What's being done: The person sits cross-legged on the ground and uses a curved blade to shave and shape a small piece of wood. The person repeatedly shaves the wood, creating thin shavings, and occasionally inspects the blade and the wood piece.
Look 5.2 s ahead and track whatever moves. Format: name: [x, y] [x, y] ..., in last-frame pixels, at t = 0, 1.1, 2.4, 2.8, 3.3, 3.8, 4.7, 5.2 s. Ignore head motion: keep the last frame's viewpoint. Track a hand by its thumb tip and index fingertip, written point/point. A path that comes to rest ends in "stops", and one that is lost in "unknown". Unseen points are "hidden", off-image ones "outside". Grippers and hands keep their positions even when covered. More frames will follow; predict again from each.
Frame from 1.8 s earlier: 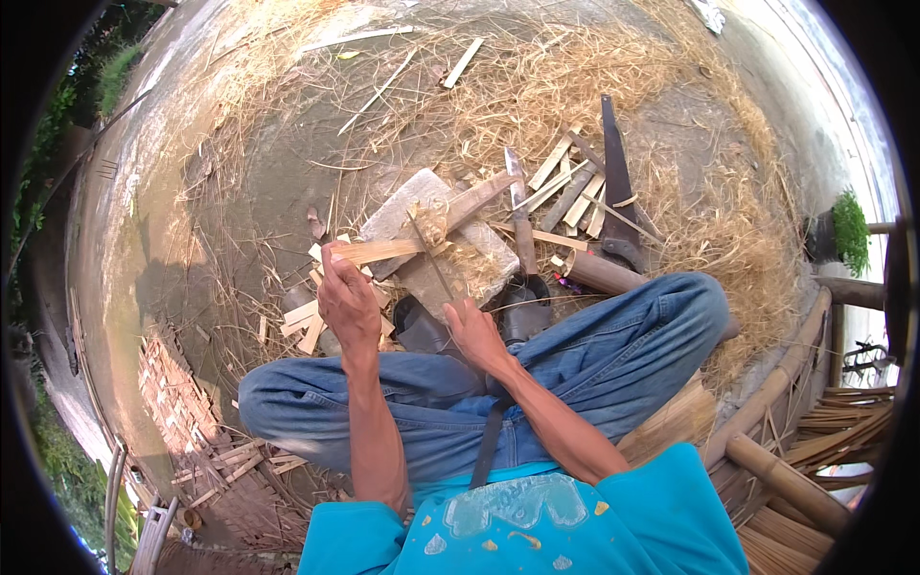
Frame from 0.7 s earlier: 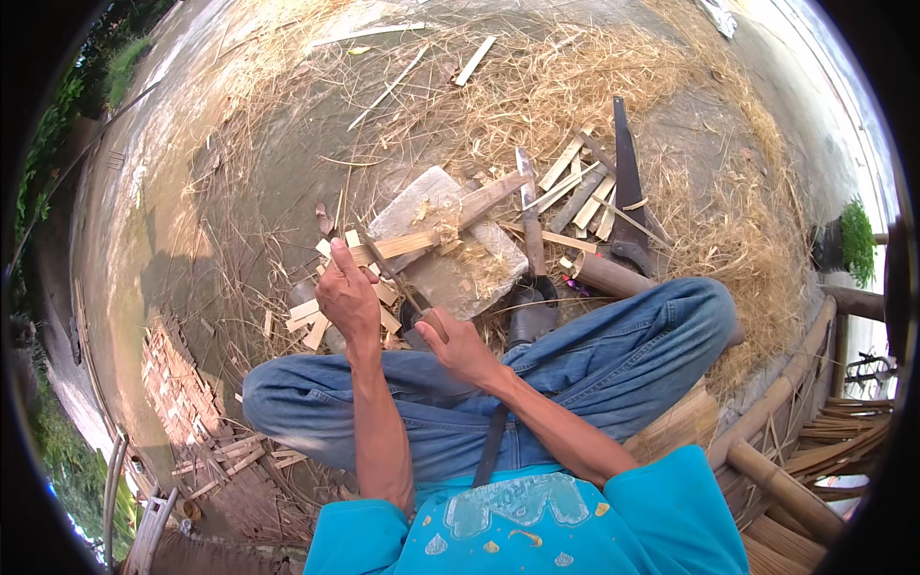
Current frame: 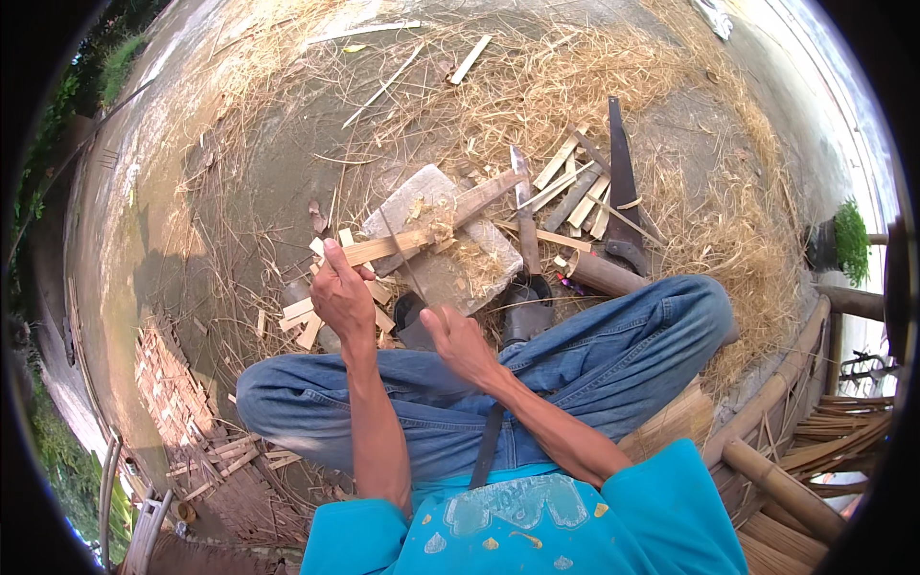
knife with wooden handle: [407, 264] [446, 275] [497, 183] [404, 198] [436, 232] [496, 246] [443, 235] [438, 233]
flat bamboo strip: [385, 247] [384, 244] [443, 231] [432, 234] [370, 248] [377, 233] [427, 228] [425, 227]
left hand: [327, 236]/[361, 259] [329, 236]/[364, 256] [361, 238]/[384, 245] [448, 257]/[438, 218] [383, 236]/[376, 227] [350, 230]/[334, 207] [436, 238]/[422, 210] [434, 236]/[417, 207]
right hand: [423, 318]/[437, 327] [444, 299]/[455, 316] [451, 219]/[453, 226] [420, 265]/[438, 237] [433, 280]/[451, 288] [487, 258]/[482, 279] [462, 249]/[435, 248] [453, 250]/[433, 257]

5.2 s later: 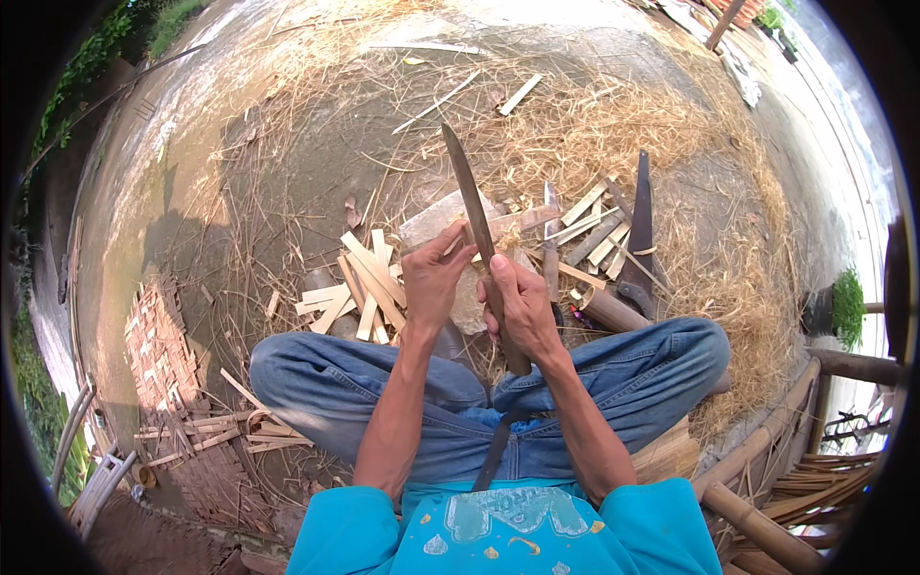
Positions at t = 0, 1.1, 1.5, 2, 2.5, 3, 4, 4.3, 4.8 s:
knife with wooden handle: [483, 241] [475, 229] [480, 228] [476, 229] [465, 238] [488, 223] [495, 226] [505, 214] [505, 210]
flat bamboo strip: [466, 237] [466, 232] [463, 239] [463, 231] [459, 247] [460, 236] [457, 227] [476, 218] [476, 219]
left hand: [473, 247]/[462, 218] [470, 249]/[460, 224] [473, 250]/[457, 223] [473, 250]/[458, 223] [478, 249]/[460, 220] [462, 268]/[434, 234] [421, 243]/[411, 230] [462, 220]/[468, 239] [442, 191]/[464, 221]
right hand: [497, 258]/[473, 264] [489, 259]/[470, 252] [491, 252]/[475, 249] [491, 256]/[478, 231] [488, 253]/[474, 237] [501, 242]/[478, 235] [516, 236]/[495, 252] [505, 238]/[495, 221] [503, 251]/[507, 200]

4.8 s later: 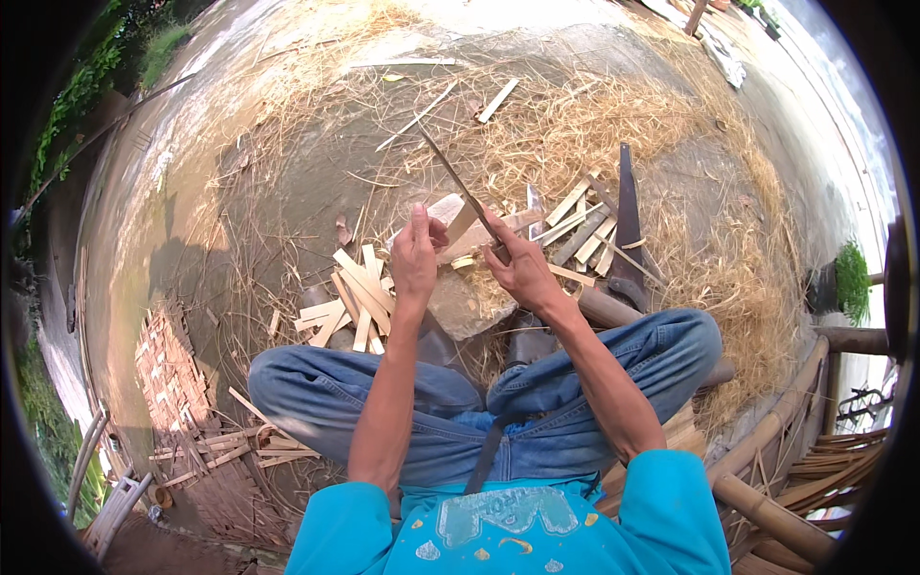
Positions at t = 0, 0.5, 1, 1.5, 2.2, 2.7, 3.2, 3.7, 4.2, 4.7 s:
knife with wooden handle: [482, 216] [474, 230] [451, 253] [450, 238] [476, 226] [474, 229] [478, 235] [474, 262] [468, 261] [464, 265]
flat bamboo strip: [454, 227] [451, 229] [440, 257] [439, 248] [458, 242] [449, 229] [461, 230] [460, 243] stops
left hand: [417, 203]/[444, 230] [446, 228]/[450, 219] [457, 249]/[443, 227] [454, 247]/[439, 224] [428, 270]/[414, 256] [423, 259]/[417, 251] [448, 231]/[453, 231] [457, 246]/[467, 268] [460, 250]/[470, 270] [461, 252]/[470, 272]
right hand: [483, 256]/[483, 205] [471, 270]/[472, 223] [461, 279]/[456, 233] [461, 288]/[454, 244] [470, 261]/[470, 235] [469, 263]/[470, 233] [471, 279]/[471, 241] [473, 298]/[471, 250] [467, 306]/[465, 261] [468, 301]/[464, 256]

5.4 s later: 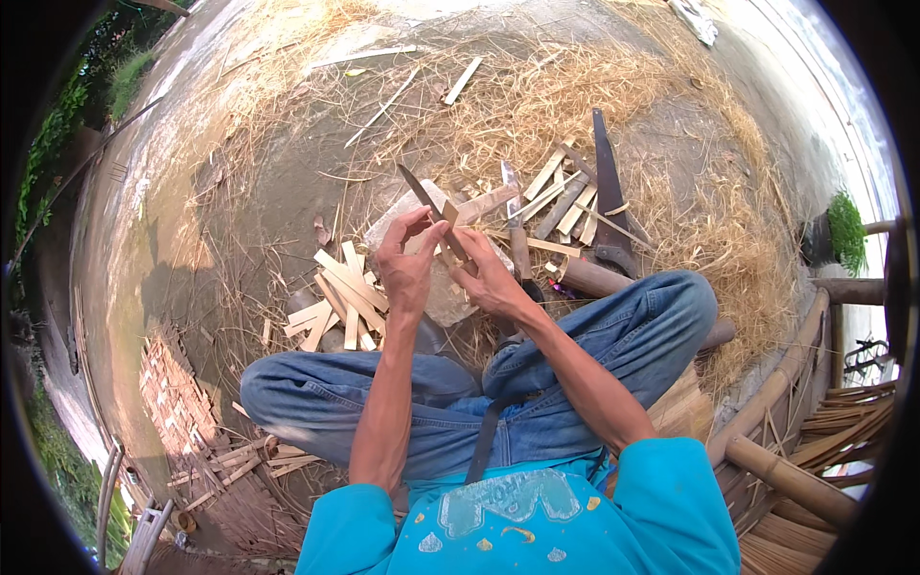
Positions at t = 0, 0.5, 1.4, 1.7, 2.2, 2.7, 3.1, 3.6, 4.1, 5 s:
knife with wooden handle: [450, 239] [468, 245] [407, 231] [409, 237] [415, 229] [407, 239] [424, 240] [445, 243] [413, 264] [444, 254]
flat bamboo strip: [443, 223] [429, 242] [397, 231] [401, 232] [404, 223] [409, 222] [405, 227] [405, 225] [408, 229] [409, 216]
thin bamboo offcut: hidden hidden hidden hidden hidden hidden [460, 204] [447, 172] stops
left hand: [445, 229]/[424, 211] [436, 241]/[422, 233] [373, 222]/[386, 246] [377, 221]/[389, 246] [377, 211]/[388, 239] [374, 214]/[385, 243] [370, 215]/[382, 243] [371, 217]/[377, 242] [374, 220]/[379, 244] [375, 194]/[380, 207]
right hand: [449, 271]/[446, 226] [453, 265]/[451, 236] [410, 272]/[428, 233] [416, 280]/[430, 261] [419, 271]/[435, 264] [413, 277]/[431, 268] [430, 279]/[447, 269] [440, 276]/[454, 281] [419, 295]/[435, 289] [445, 293]/[458, 294]

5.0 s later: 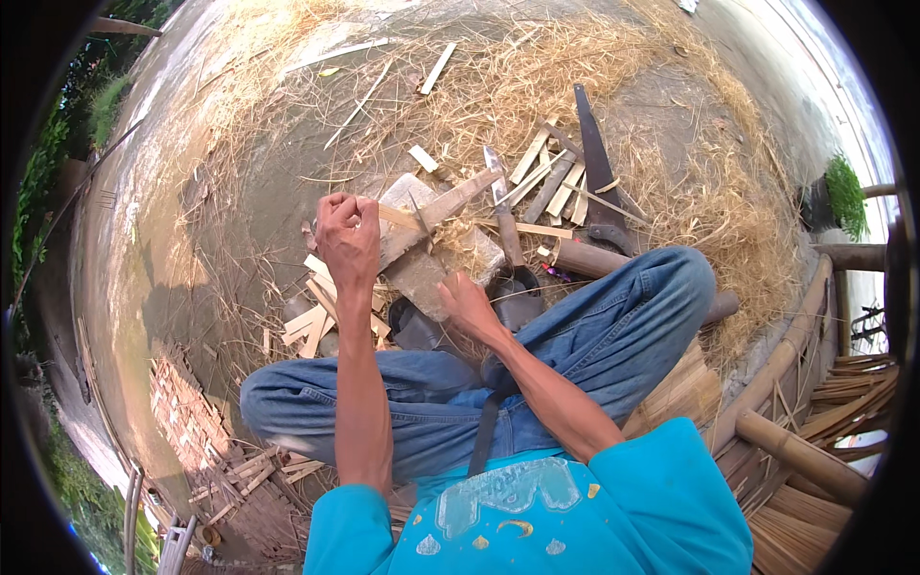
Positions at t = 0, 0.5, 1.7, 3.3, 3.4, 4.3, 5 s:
knife with wooden handle: [431, 247] [471, 237] [465, 253] [543, 219] [544, 218] [624, 211] [502, 128]
flat bamboo strip: [388, 214] [378, 249] [384, 257] [342, 286] stops
narrow bamboo slat: [536, 230] [536, 230] [536, 230] [553, 238] [556, 237] [641, 217] [629, 231]
left hand: [352, 197]/[358, 208] [323, 214]/[334, 230] [385, 243]/[387, 238] [407, 289]/[405, 297] [408, 288]/[406, 296] [405, 271]/[405, 279] [435, 265]/[409, 231]
right hand: [436, 287]/[450, 286] [443, 265]/[453, 254] [438, 284]/[451, 271] [517, 230]/[529, 228] [518, 230]/[528, 229] [599, 203]/[613, 203] [476, 145]/[481, 141]

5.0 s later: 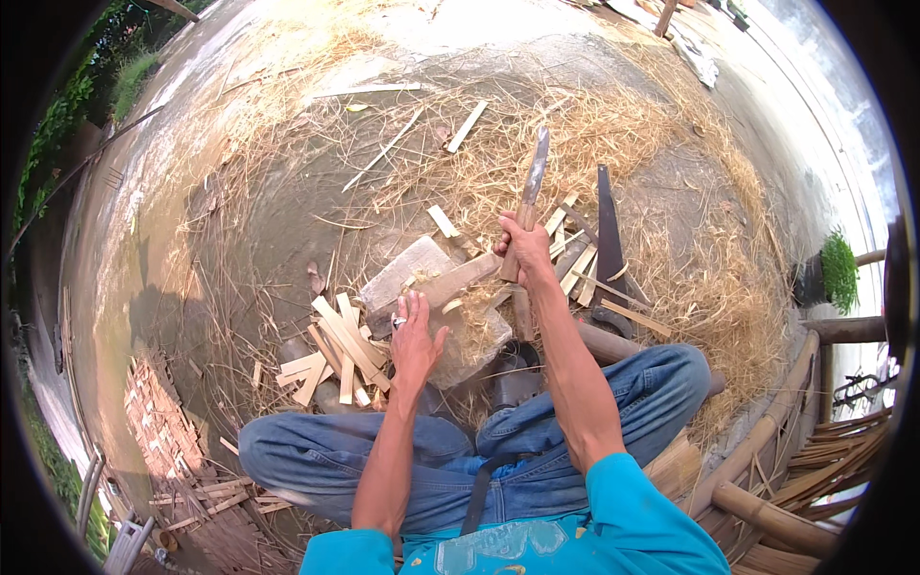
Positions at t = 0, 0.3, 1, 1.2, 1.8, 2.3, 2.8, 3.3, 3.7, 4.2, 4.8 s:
knife with wooden handle: [528, 204] [481, 151] [467, 138] [479, 150] [443, 294] [434, 316] [391, 313] [421, 322] [416, 318] [435, 330] [468, 306]
flat bamboo strip: [467, 125] [467, 125] [457, 120] [440, 128] [394, 309] [377, 311] [382, 321] [381, 318] [376, 314] [383, 312] [382, 324]
left hand: [441, 331]/[420, 294] [442, 339]/[423, 304] [442, 350]/[426, 310] [438, 343]/[422, 304] [347, 279]/[354, 276] [340, 297]/[343, 303] [342, 311]/[362, 329] [326, 310]/[351, 330] [325, 307]/[348, 328] [334, 296]/[349, 287] [334, 298]/[349, 287]
right hand: [501, 219]/[504, 214] [466, 173]/[470, 163] [453, 159]/[459, 157] [453, 165]/[455, 164] [441, 352]/[438, 346] [436, 361]/[448, 356] [402, 364]/[409, 374] [425, 350]/[430, 356] [425, 349]/[434, 366] [444, 340]/[428, 359] [450, 333]/[464, 329]

